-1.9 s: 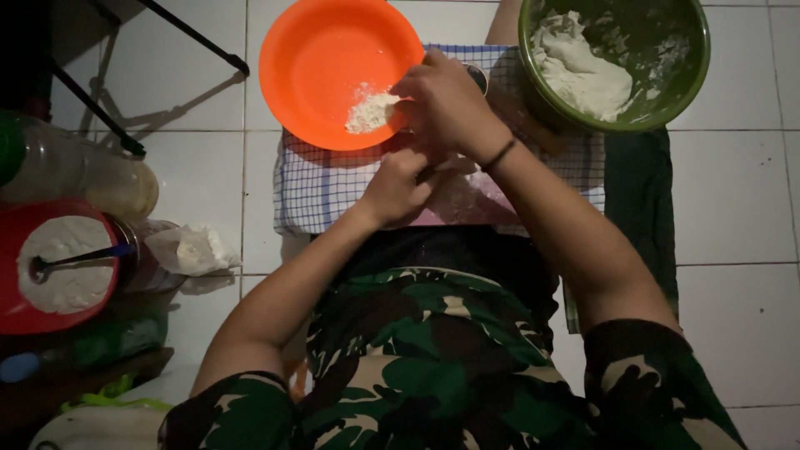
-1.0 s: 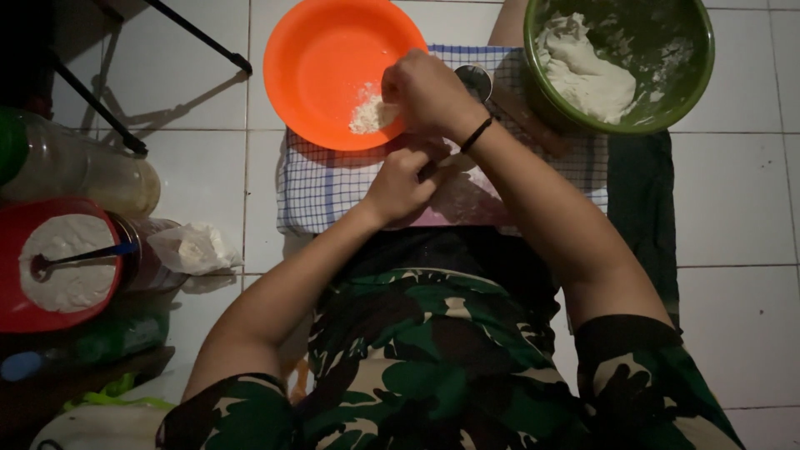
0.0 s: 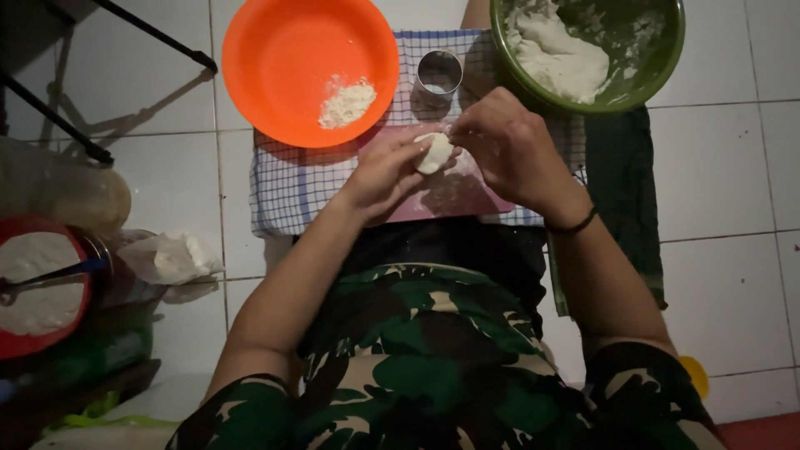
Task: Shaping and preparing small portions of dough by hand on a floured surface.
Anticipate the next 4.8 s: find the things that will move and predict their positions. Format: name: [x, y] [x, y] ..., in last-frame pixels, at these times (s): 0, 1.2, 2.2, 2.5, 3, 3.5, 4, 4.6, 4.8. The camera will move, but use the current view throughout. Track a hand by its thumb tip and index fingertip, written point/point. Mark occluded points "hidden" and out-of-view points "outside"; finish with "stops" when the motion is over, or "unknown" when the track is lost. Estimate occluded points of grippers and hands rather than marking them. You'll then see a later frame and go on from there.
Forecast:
small piece of white dough: [432, 153] [432, 154] [435, 125] [443, 129] [439, 133] [437, 131] [430, 139] [437, 146] [434, 140]
left hand: [431, 139]/[444, 123] [400, 123]/[439, 125] [426, 135]/[431, 127] [434, 139]/[435, 128] [425, 132]/[435, 129] [434, 139]/[429, 116] [420, 131]/[422, 131] [436, 144]/[430, 140] [435, 142]/[431, 138]
right hand: [456, 134]/[451, 136] [434, 158]/[437, 121] [430, 139]/[439, 113] [452, 122]/[443, 124] [437, 135]/[448, 106] [440, 135]/[440, 129] [429, 148]/[425, 127] [438, 144]/[430, 141] [440, 142]/[428, 132]

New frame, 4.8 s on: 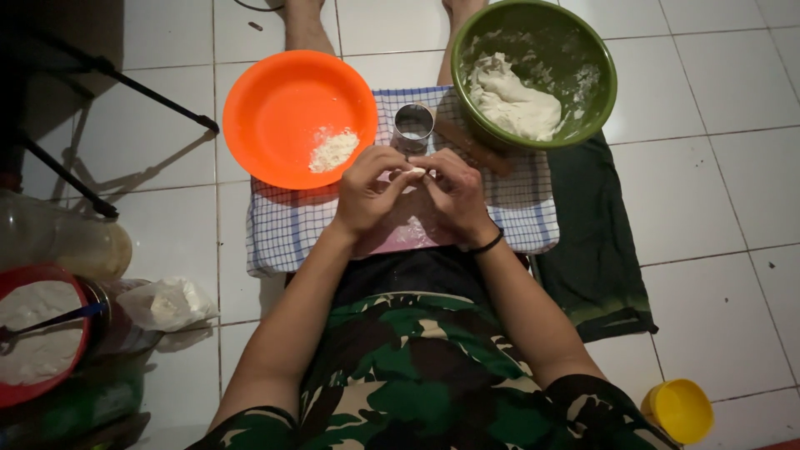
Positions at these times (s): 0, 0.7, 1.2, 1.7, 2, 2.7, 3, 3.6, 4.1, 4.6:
left hand: [417, 173]/[413, 169] [407, 168]/[404, 168] [418, 177]/[413, 152] [405, 166]/[412, 164] [407, 165]/[414, 157] [407, 164]/[409, 153] [401, 166]/[410, 159] [414, 169]/[400, 129] [412, 165]/[399, 129] [411, 165]/[410, 150]
right hand: [422, 174]/[411, 164] [418, 173]/[409, 165] [426, 168]/[418, 166] [417, 173]/[415, 158] [418, 174]/[413, 164] [420, 167]/[421, 160] [414, 174]/[413, 158] [429, 162]/[429, 154] [424, 163]/[422, 158] [421, 165]/[423, 147]

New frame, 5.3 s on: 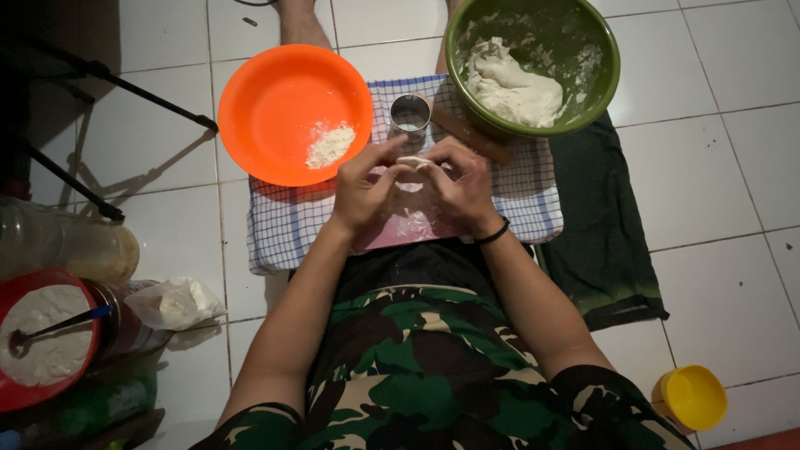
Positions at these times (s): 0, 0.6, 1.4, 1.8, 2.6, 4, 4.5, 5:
right hand: [419, 162]/[419, 162] [418, 162]/[420, 157] [420, 162]/[419, 159] [424, 154]/[422, 145] [421, 154]/[419, 153] [418, 163]/[415, 156] [417, 167]/[414, 165] [408, 172]/[405, 162]

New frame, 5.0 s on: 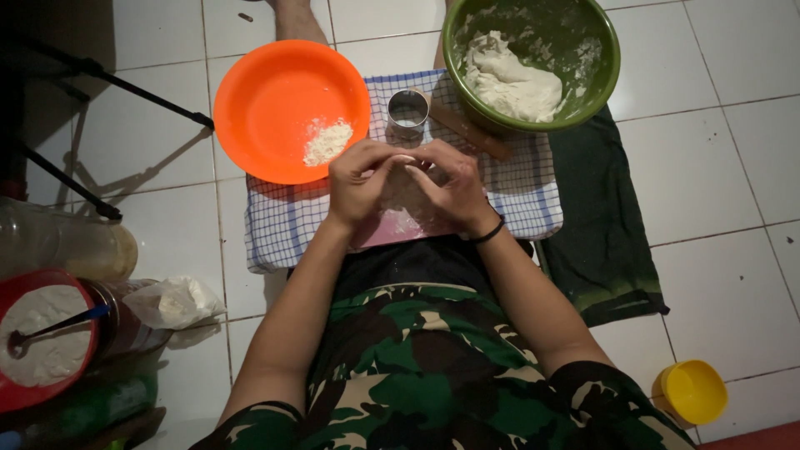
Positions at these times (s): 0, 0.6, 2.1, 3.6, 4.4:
small piece of white dough: [408, 160] [412, 160] [414, 159] [404, 141] [406, 152]
left hand: [402, 156]/[404, 153] [415, 169]/[408, 141] [404, 160]/[407, 145] [403, 154]/[385, 117] [399, 158]/[391, 127]

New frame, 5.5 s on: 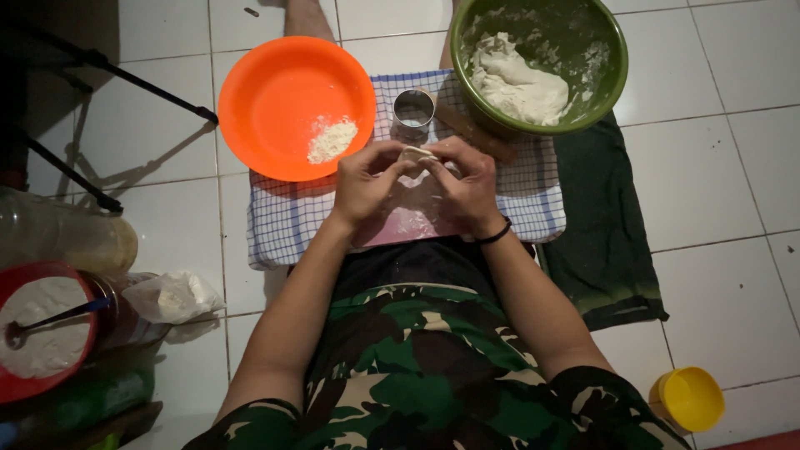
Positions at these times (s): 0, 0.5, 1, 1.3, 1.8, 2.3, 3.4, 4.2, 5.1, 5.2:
small piece of white dough: [418, 153] [406, 145] [406, 148] [415, 155] [416, 154] [414, 158] [422, 158] [428, 140] [423, 148] [419, 151]
left hand: [417, 163]/[413, 147] [399, 149]/[392, 124] [398, 151]/[387, 120] [408, 158]/[399, 127] [413, 160]/[410, 145] [414, 167]/[410, 156] [421, 171]/[415, 163] [428, 151]/[419, 121] [429, 165]/[425, 136] [426, 160]/[424, 141]
right hand: [420, 163]/[420, 152] [412, 162]/[408, 143] [412, 166]/[410, 145] [411, 168]/[416, 147] [416, 158]/[418, 140] [418, 165]/[414, 149] [422, 162]/[422, 164] [438, 150]/[427, 161] [429, 153]/[422, 149] [426, 157]/[417, 149]

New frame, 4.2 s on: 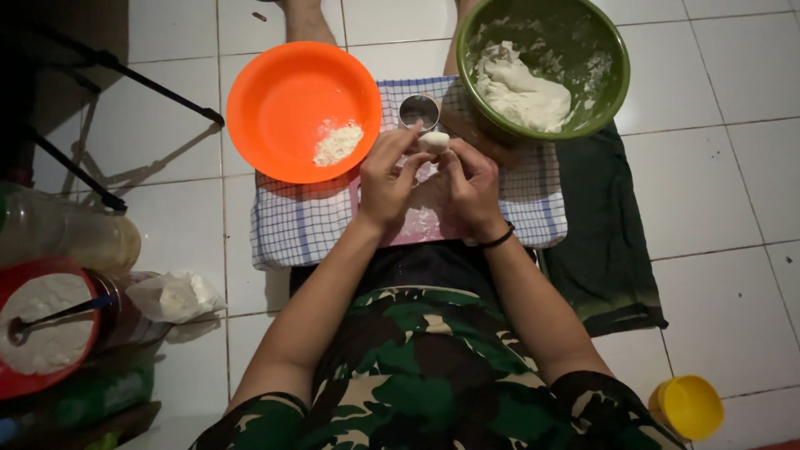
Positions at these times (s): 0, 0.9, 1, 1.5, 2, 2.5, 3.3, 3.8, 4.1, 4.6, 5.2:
small piece of white dough: [432, 141] [427, 150] [424, 152] [421, 153] [414, 144] [427, 145] [419, 156] [428, 156] stops
left hand: [432, 152]/[424, 123] [433, 166]/[429, 137] [430, 162]/[429, 142] [429, 162]/[429, 155] [425, 154]/[425, 156] [425, 157]/[422, 142] [428, 157]/[422, 148] [435, 170]/[426, 150] [432, 164]/[426, 147] [435, 167]/[428, 147] [429, 156]/[428, 152]
right hand: [442, 151]/[432, 162] [434, 154]/[427, 150] [431, 158]/[422, 150] [429, 158]/[415, 143] [424, 162]/[420, 150] [434, 152]/[430, 144] [428, 162]/[427, 154] [439, 151]/[440, 141] [425, 158]/[436, 126] [437, 155]/[433, 143] [422, 164]/[429, 135]

